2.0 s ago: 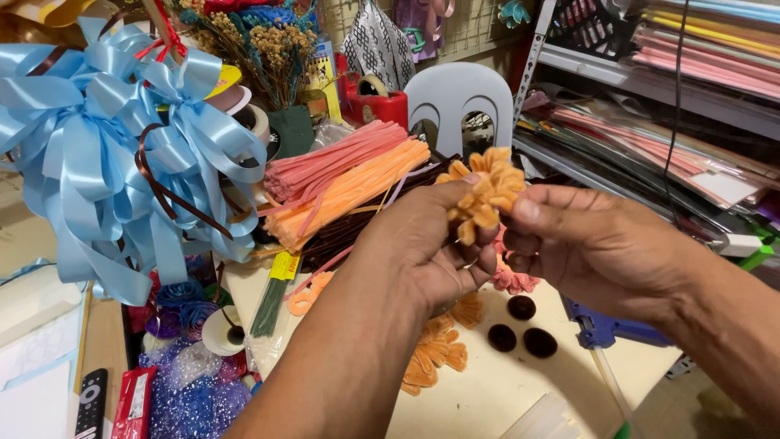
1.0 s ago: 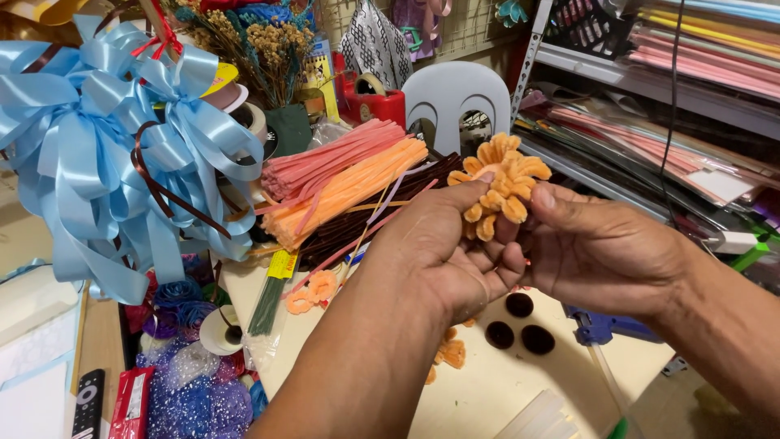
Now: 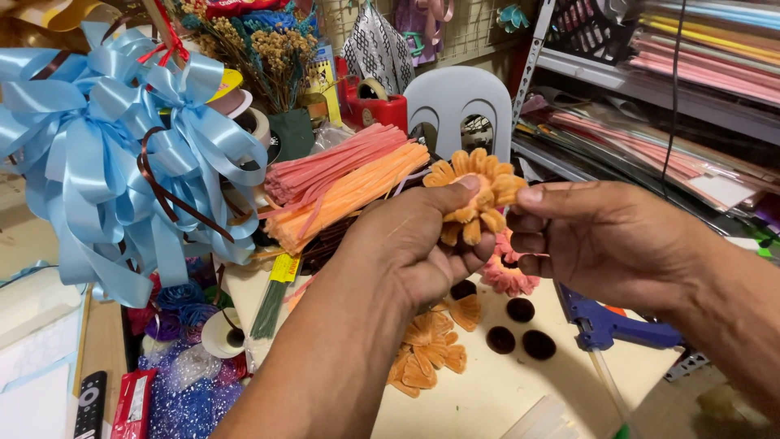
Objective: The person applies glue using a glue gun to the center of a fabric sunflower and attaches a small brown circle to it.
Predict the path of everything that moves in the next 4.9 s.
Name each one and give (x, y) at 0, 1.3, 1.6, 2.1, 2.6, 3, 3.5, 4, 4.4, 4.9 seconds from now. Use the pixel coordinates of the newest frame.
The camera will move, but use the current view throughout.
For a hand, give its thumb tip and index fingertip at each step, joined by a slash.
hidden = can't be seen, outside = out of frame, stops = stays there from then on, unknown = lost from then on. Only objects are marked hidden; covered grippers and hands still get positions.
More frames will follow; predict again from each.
orange pipe-cleaner sunflower: (475, 193) (481, 192) (491, 192) (468, 209) (459, 194) (470, 200) (466, 197) (473, 200) stops
left hand: (479, 183)/(484, 190) (479, 195)/(489, 202) (486, 185)/(497, 201) (484, 203)/(460, 201) (479, 191)/(409, 175) (487, 193)/(476, 198) (481, 199)/(422, 176) (486, 197)/(484, 203) (482, 199)/(446, 186) (486, 198)/(466, 200)
right hand: (518, 201)/(510, 209) (530, 195)/(522, 209) (530, 205)/(528, 212) (527, 209)/(510, 213) (504, 228)/(502, 230) (512, 224)/(506, 224) (508, 221)/(491, 220) (519, 226)/(508, 216) (502, 230)/(492, 230) (510, 234)/(496, 233)

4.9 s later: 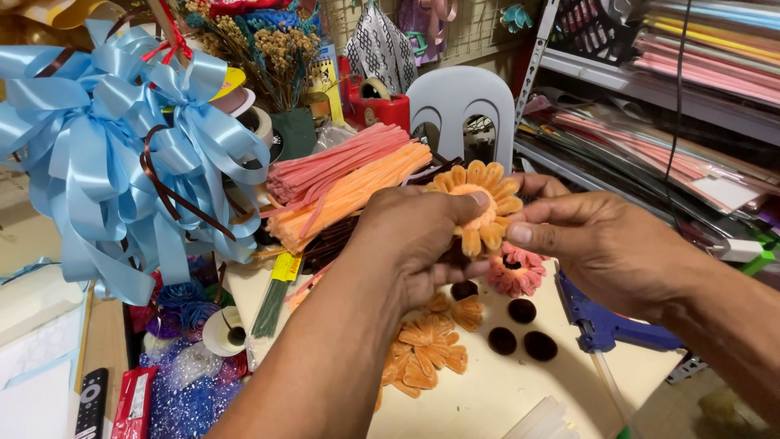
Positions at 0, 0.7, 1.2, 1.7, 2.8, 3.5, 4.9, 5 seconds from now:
orange pipe-cleaner sunflower: (474, 204) (483, 221) (474, 196) (485, 204) (472, 206) (473, 211) (478, 219) (475, 220)
left hand: (488, 198)/(468, 200) (498, 212)/(472, 206) (491, 199)/(465, 176) (499, 196)/(473, 202) (491, 211)/(457, 180) (492, 213)/(449, 180) (496, 214)/(455, 207) (495, 219)/(450, 193)
right hand: (511, 235)/(498, 234) (522, 246)/(509, 240) (518, 225)/(518, 234) (528, 225)/(513, 225) (512, 234)/(501, 237) (515, 231)/(494, 233) (519, 244)/(502, 238) (517, 238)/(496, 242)

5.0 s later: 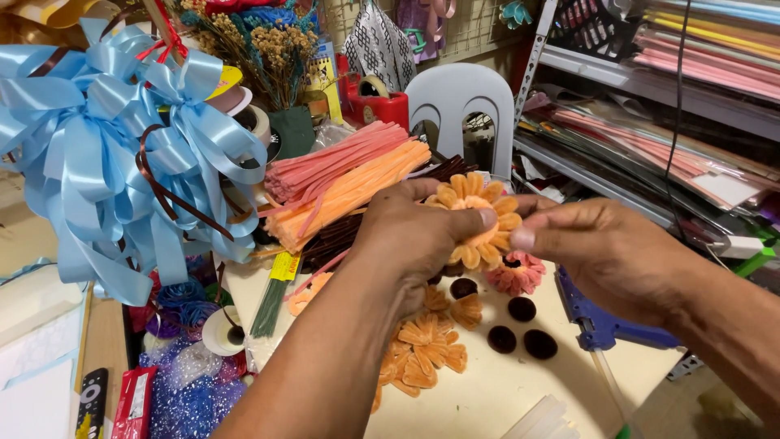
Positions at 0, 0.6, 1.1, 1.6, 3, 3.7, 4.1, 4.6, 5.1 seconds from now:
orange pipe-cleaner sunflower: (474, 217) (483, 222) (479, 214) (480, 222) (495, 221) (474, 215) (489, 242) (474, 225) (483, 231)
left hand: (494, 217)/(449, 191) (503, 208)/(476, 212) (499, 210)/(442, 176) (504, 220)/(448, 175) (515, 213)/(519, 226) (492, 209)/(470, 205) (506, 246)/(489, 231) (484, 209)/(454, 201) (502, 211)/(473, 207)
right hand: (516, 235)/(496, 239) (521, 231)/(511, 239) (521, 240)/(511, 245) (518, 237)/(509, 248) (544, 229)/(536, 230) (521, 220)/(500, 204) (517, 215)/(493, 195) (511, 221)/(511, 225) (531, 254)/(514, 258)

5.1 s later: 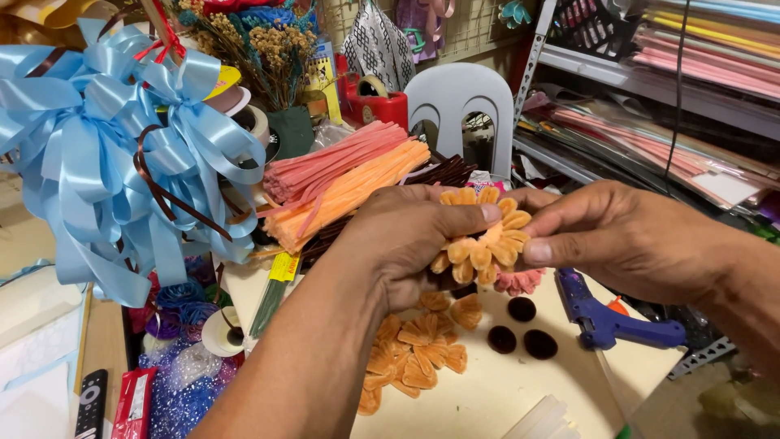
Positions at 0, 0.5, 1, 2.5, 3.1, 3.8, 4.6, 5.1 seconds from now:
orange pipe-cleaner sunflower: (483, 232) (489, 202) (496, 216) (501, 185) (501, 219) (481, 188) (493, 196) (512, 202)
left hand: (502, 212)/(473, 208) (502, 196)/(503, 204) (508, 216)/(486, 207) (519, 196)/(504, 175) (520, 181)/(486, 206) (476, 171)/(491, 183) (500, 172)/(508, 192) (513, 174)/(538, 200)
right hand: (531, 256)/(514, 259) (536, 234)/(520, 226) (528, 200)/(513, 203) (534, 197)/(532, 175) (539, 191)/(510, 177) (536, 196)/(517, 209) (559, 201)/(558, 225) (567, 198)/(545, 216)

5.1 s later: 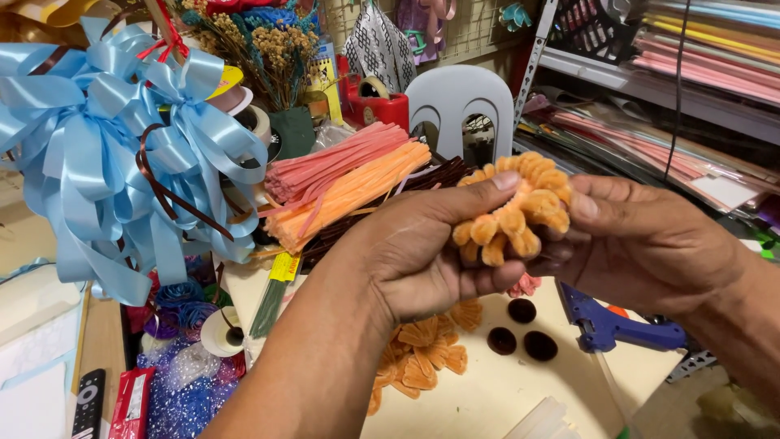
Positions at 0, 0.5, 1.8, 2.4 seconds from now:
orange pipe-cleaner sunflower: (513, 205) (481, 201) (501, 234) (549, 216)
left hand: (514, 177)/(540, 203) (395, 126)/(479, 170) (466, 213)/(475, 221) (454, 260)/(451, 254)
right hand: (568, 202)/(546, 219) (540, 237)/(500, 179) (572, 188)/(539, 222) (586, 214)/(574, 212)

